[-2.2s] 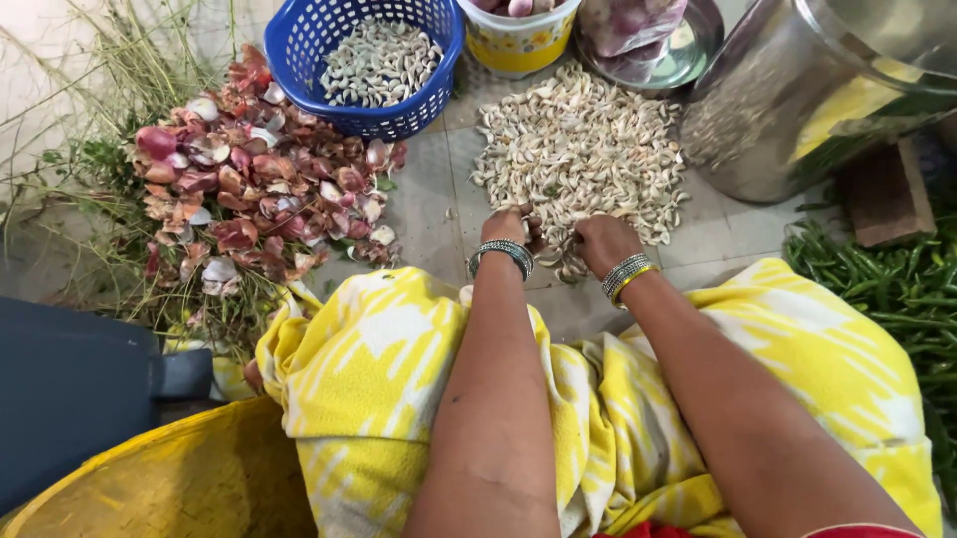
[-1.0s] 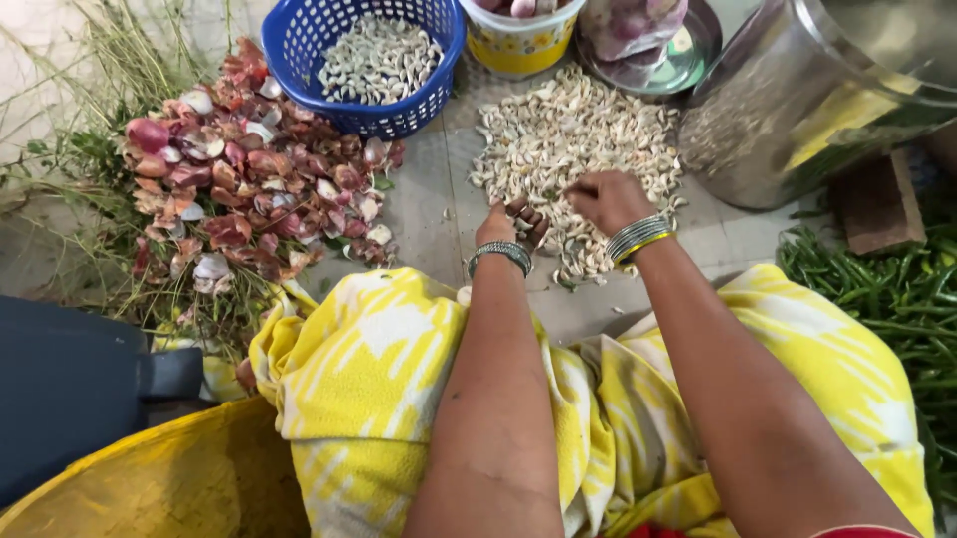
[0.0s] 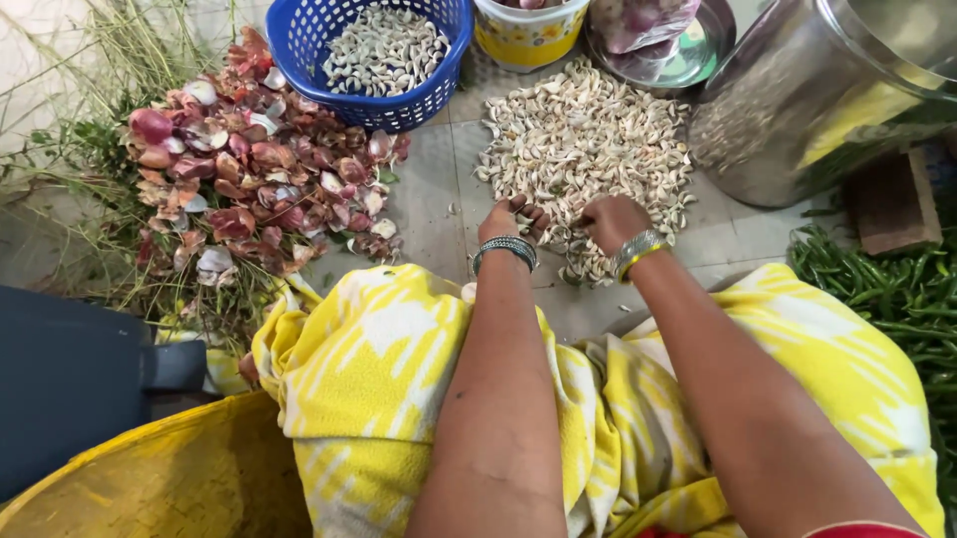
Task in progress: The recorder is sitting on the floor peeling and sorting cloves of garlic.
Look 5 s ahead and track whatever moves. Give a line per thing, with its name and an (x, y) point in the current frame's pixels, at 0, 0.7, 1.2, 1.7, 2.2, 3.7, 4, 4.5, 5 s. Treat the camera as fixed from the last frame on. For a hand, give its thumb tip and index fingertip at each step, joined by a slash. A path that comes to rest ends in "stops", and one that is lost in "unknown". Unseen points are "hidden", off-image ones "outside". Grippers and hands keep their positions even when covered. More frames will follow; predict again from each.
handful of garlic cloves: (523, 223) (521, 222) (529, 218) (526, 219) (550, 212) (531, 208) (531, 210) (555, 210) (523, 214)
left hand: (504, 193)/(524, 197) (501, 200)/(518, 201) (520, 197)/(528, 195) (514, 204)/(520, 195) (554, 188)/(558, 184) (512, 182)/(532, 184) (525, 185)/(527, 181) (566, 181)/(567, 185) (531, 184)/(535, 186)
right hand: (584, 228)/(578, 222) (576, 226)/(585, 218) (612, 205)/(615, 197) (594, 241)/(602, 232) (572, 195)/(566, 187) (564, 178)/(562, 178) (562, 220)/(564, 215) (577, 187)/(573, 179) (581, 242)/(586, 231)

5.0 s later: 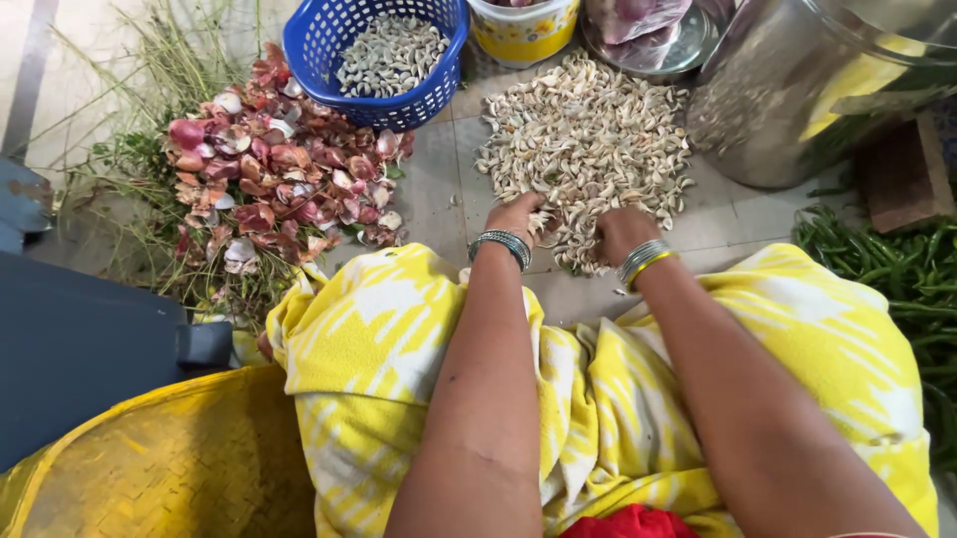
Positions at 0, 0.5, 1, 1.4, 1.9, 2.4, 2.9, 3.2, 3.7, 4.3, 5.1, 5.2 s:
handful of garlic cloves: (537, 221) (521, 235) (542, 226) (535, 223) (536, 227) (540, 222) (538, 218) (534, 217) (542, 217) (545, 218) (548, 216) (552, 216)
left hand: (544, 193)/(549, 195) (517, 216)/(525, 209) (541, 195)/(545, 199) (531, 202)/(535, 198) (532, 212)/(536, 199) (534, 207)/(539, 198) (520, 191)/(545, 198) (514, 189)/(531, 196) (524, 192)/(547, 196) (529, 198)/(542, 195) (533, 191)/(553, 194) (534, 194)/(551, 194)
right hand: (594, 249)/(599, 239) (595, 221)/(594, 212) (575, 252)/(588, 245) (579, 257)/(586, 246) (585, 227)/(591, 218) (580, 258)/(577, 255) (569, 200)/(570, 198) (557, 269)/(559, 261) (610, 229)/(612, 217) (608, 215)/(612, 207) (605, 239)/(609, 235) (606, 243)/(610, 240)

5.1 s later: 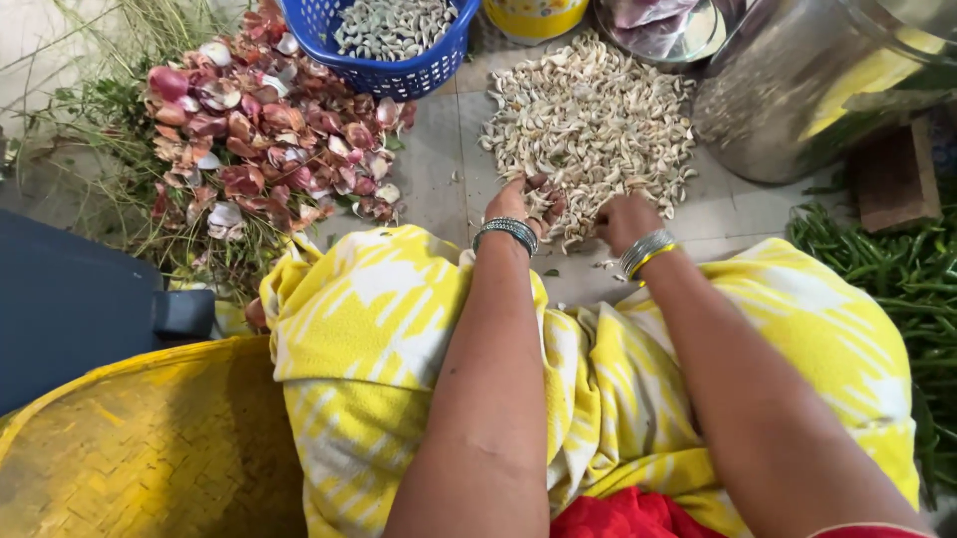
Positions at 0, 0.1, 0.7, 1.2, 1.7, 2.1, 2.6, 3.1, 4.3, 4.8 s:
right hand: (594, 228)/(598, 224) (595, 233)/(599, 230) (596, 239)/(596, 237) (597, 244)/(605, 241) (616, 218)/(625, 214) (608, 246)/(621, 238) (611, 238)/(619, 227) (594, 166)/(591, 155) (589, 208)/(592, 210) (588, 237)/(588, 236)

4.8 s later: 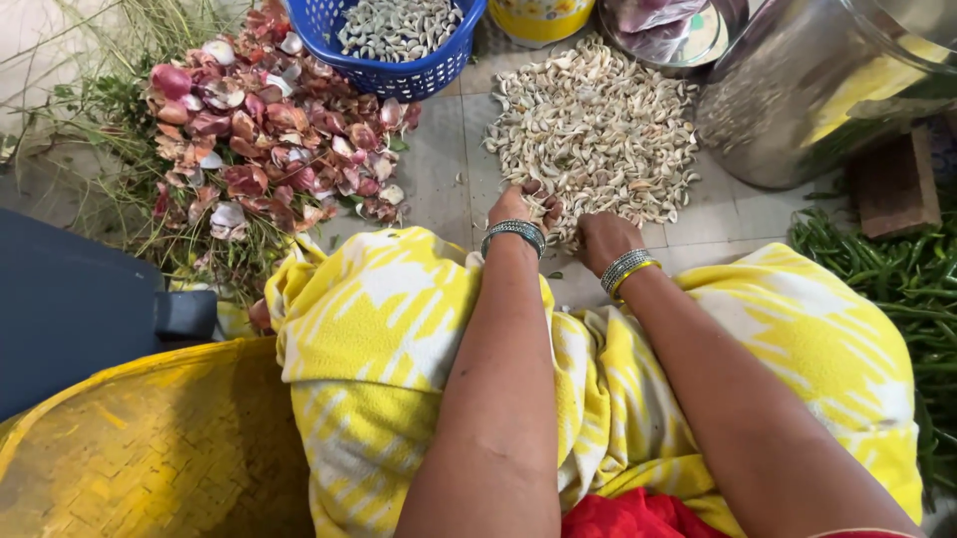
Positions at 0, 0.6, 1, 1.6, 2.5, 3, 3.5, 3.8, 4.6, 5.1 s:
right hand: (585, 242)/(584, 240) (596, 223)/(598, 217) (593, 233)/(595, 224) (599, 209)/(599, 196) (581, 191)/(584, 183) (595, 231)/(602, 226) (582, 209)/(588, 206) (581, 229)/(586, 224) (585, 240)/(584, 236) (589, 189)/(601, 195)

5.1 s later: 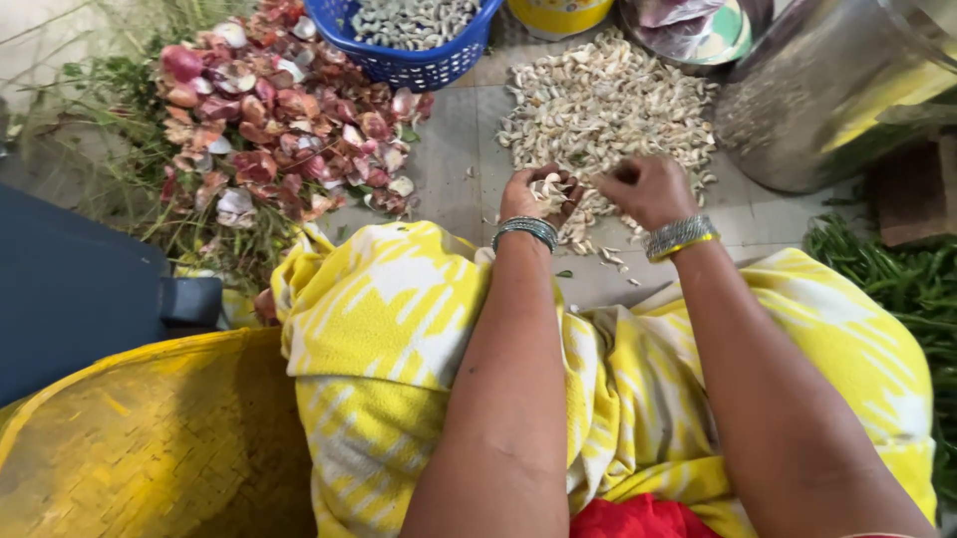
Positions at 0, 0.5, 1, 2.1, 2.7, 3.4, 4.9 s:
handful of garlic cloves: (550, 190) (551, 197) (557, 178) (557, 187) (565, 178) (532, 163) hidden
left hand: (534, 169)/(555, 168) (532, 172)/(558, 168) (536, 160)/(566, 147) (551, 160)/(576, 145) (549, 154)/(573, 135) (510, 148)/(530, 125) (459, 49)/(492, 80)
right hand: (605, 187)/(617, 193) (609, 256)/(611, 247) (564, 211)/(560, 190) (555, 187)/(558, 168) (574, 155)/(575, 146) (612, 217)/(616, 222) (588, 45)/(578, 59)

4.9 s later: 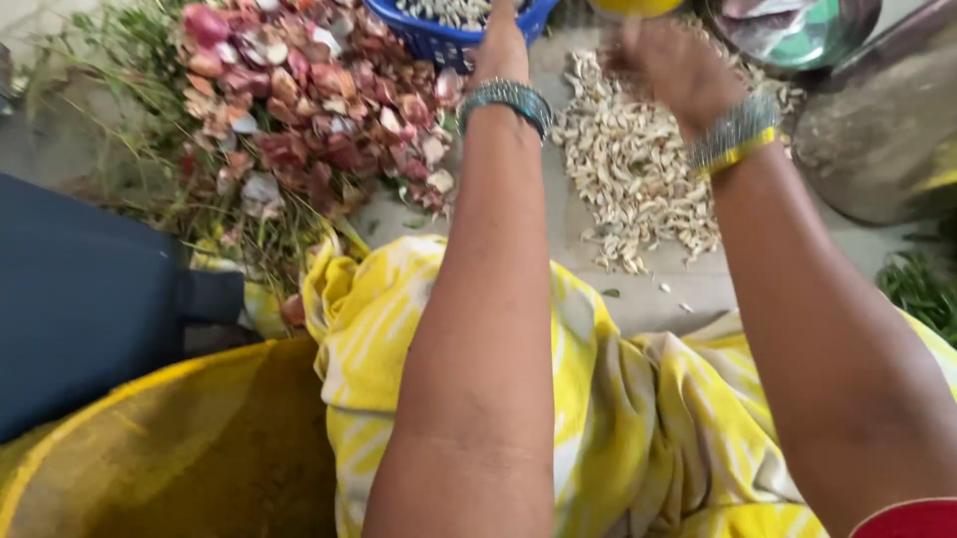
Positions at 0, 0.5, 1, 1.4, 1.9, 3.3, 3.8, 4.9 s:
small handful of garlic cloves: hidden hidden (575, 198) (562, 204) (585, 201) (560, 207) (553, 210) (549, 210)
left hand: (492, 35)/(524, 69) (548, 147)/(570, 151) (557, 170)/(586, 177) (540, 174)/(560, 185) (564, 186)/(584, 190) (543, 185)/(566, 186) (535, 183)/(555, 189) (531, 185)/(550, 193)
right hand: (629, 33)/(616, 48) (612, 248)/(623, 239) (634, 188)/(639, 197) (613, 246)/(614, 239) (618, 193)/(614, 188) (615, 228)/(612, 221) (604, 255)/(601, 250) (599, 237)/(600, 233)

